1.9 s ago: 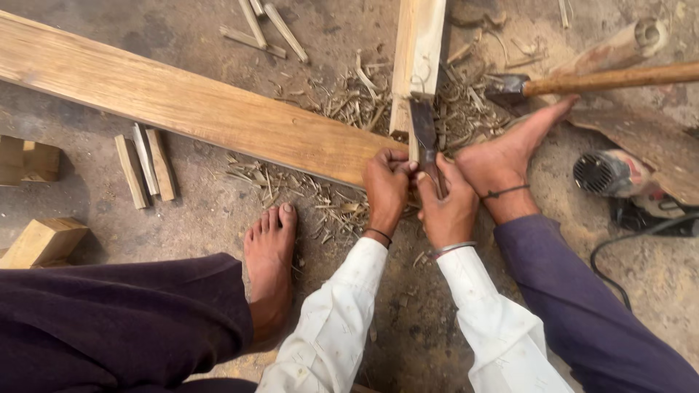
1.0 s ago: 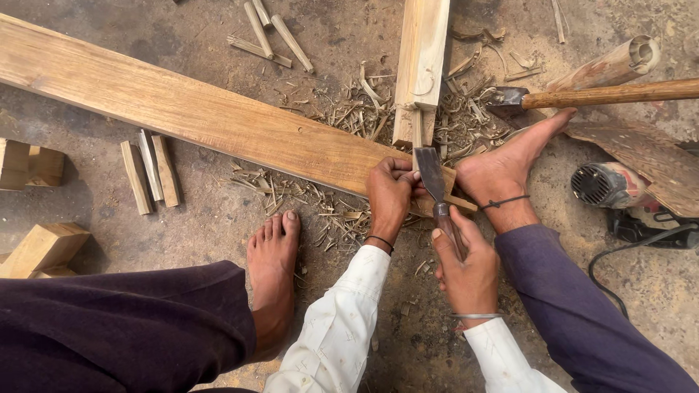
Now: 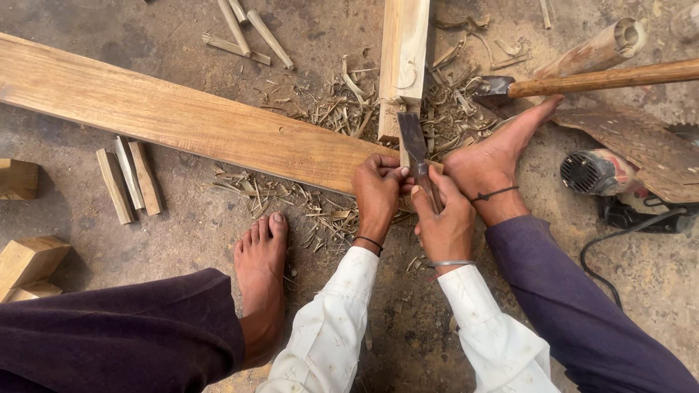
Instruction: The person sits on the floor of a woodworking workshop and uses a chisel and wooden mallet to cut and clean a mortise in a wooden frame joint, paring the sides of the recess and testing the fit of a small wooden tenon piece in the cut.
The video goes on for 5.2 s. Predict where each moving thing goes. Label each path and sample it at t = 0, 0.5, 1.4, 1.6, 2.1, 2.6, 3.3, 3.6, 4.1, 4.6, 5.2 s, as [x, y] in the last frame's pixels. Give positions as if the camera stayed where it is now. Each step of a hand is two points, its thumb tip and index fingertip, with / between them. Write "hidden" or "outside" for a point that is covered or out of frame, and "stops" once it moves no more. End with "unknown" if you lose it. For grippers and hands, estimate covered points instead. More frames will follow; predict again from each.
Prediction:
wood-handled chisel: [421, 167] [412, 173] [419, 212] [415, 171] [426, 204] [421, 218] [419, 211] [416, 191] [418, 197] [416, 187] [426, 191]
right hand: [420, 204]/[432, 178] [410, 192]/[422, 170] [414, 234]/[427, 208] [413, 194]/[426, 170] [428, 228]/[431, 205] [422, 246]/[430, 221] [419, 239]/[426, 216] [415, 218]/[423, 193] [416, 209]/[423, 185] [414, 207]/[422, 186] [427, 217]/[432, 195]

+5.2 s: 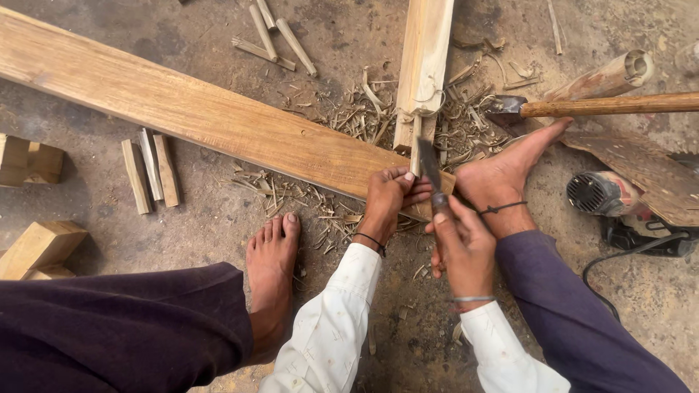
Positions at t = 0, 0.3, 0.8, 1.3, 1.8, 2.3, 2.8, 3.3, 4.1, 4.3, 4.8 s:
wood-handled chisel: [438, 194] [437, 216] [433, 210] [429, 212] [433, 199] [434, 203] [431, 212] [434, 171] [422, 181] [425, 212] [425, 202]
right hand: [439, 221]/[444, 200] [435, 243]/[447, 218] [432, 244]/[441, 221] [428, 227]/[435, 207] [431, 222]/[439, 200] [430, 234]/[441, 210] [429, 232]/[439, 207] [427, 199]/[438, 175] [417, 206]/[425, 184] [422, 233]/[433, 209] [421, 233]/[432, 207]

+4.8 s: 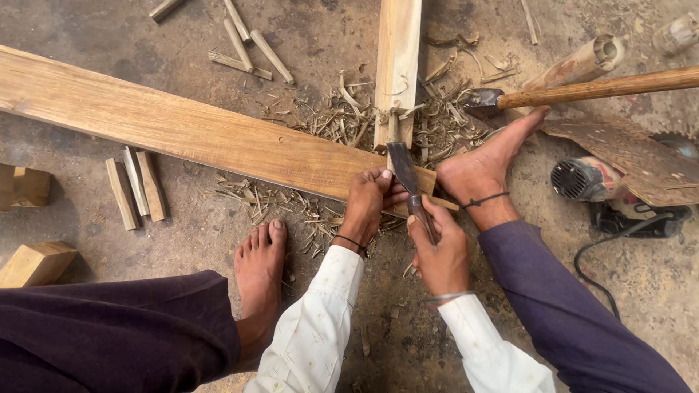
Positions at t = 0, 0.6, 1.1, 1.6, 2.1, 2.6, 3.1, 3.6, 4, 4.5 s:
wood-handled chisel: [414, 198] [414, 192] [409, 165] [426, 181] [411, 198] [419, 195] [424, 218] [424, 202] [426, 215] [427, 211]
right hand: [411, 229]/[422, 202] [411, 206]/[421, 182] [406, 188]/[416, 170] [428, 200]/[431, 185] [413, 219]/[418, 199] [422, 216]/[426, 198] [427, 239]/[429, 219] [427, 230]/[433, 209] [428, 244]/[431, 227] [430, 236]/[436, 216]

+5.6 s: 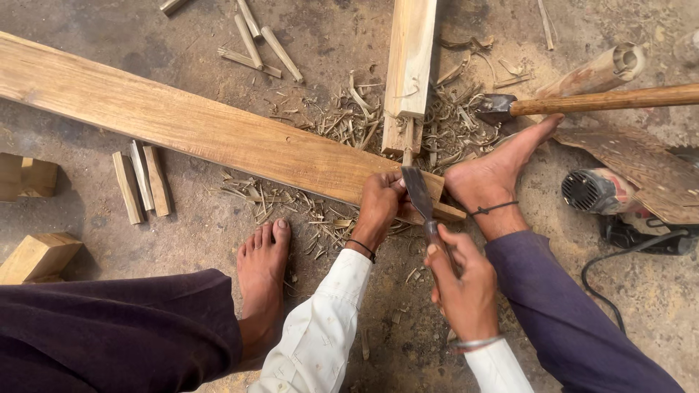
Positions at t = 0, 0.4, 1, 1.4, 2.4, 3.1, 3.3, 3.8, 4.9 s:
wood-handled chisel: [429, 222] [427, 214] [426, 194] [426, 189] [430, 192] [426, 177] [429, 168] [443, 165] [429, 195]
right hand: [430, 246]/[435, 226] [429, 244]/[433, 225] [426, 214]/[430, 195] [431, 207]/[433, 191] [431, 218]/[435, 201] [425, 200]/[432, 184] [428, 188]/[435, 172] [452, 179]/[449, 164] [430, 215]/[439, 194]

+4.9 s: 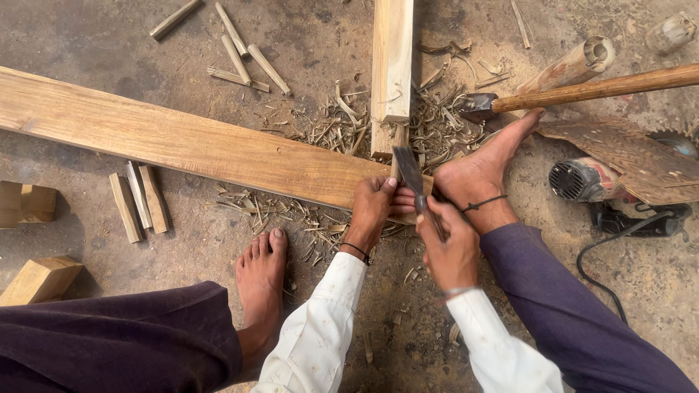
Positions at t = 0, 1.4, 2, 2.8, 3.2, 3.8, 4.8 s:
wood-handled chisel: [419, 198] [421, 196] [417, 215] [418, 189] [414, 190] [418, 215] [420, 179]
right hand: [422, 218]/[430, 196] [425, 212]/[428, 195] [421, 245]/[423, 225] [417, 204]/[419, 187] [416, 199]/[420, 184] [421, 237]/[423, 218] [418, 203]/[424, 190]

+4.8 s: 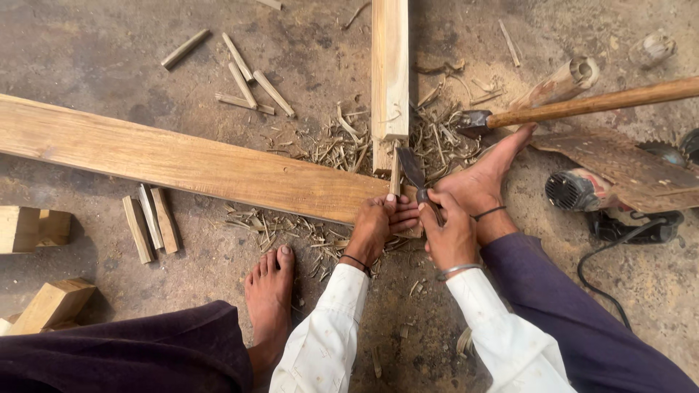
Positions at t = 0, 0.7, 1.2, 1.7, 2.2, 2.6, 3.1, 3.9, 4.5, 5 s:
wood-handled chisel: [422, 192] [424, 183] [420, 180] [433, 236] [434, 203] [428, 188] [438, 192] [431, 195] [429, 198] [421, 196]
small wooden peg: [395, 170] [398, 171] [398, 174] [352, 147] [372, 181] [378, 186] [378, 190] [381, 187] [378, 186] [373, 181]
left hand: [391, 193]/[405, 200] [395, 194]/[410, 199] [397, 192]/[409, 198] [329, 153]/[332, 142] [356, 163]/[362, 147] [368, 177]/[372, 154] [370, 180]/[375, 157] [371, 176]/[376, 154] [371, 166]/[372, 150] [367, 160]/[363, 147]
right hand: [421, 216]/[426, 202] [422, 197]/[428, 184] [419, 184]/[429, 173] [447, 262]/[443, 236] [441, 204]/[435, 195] [448, 168]/[437, 173] [477, 166]/[456, 184] [468, 182]/[448, 196] [465, 189]/[442, 198] [453, 193]/[434, 200]

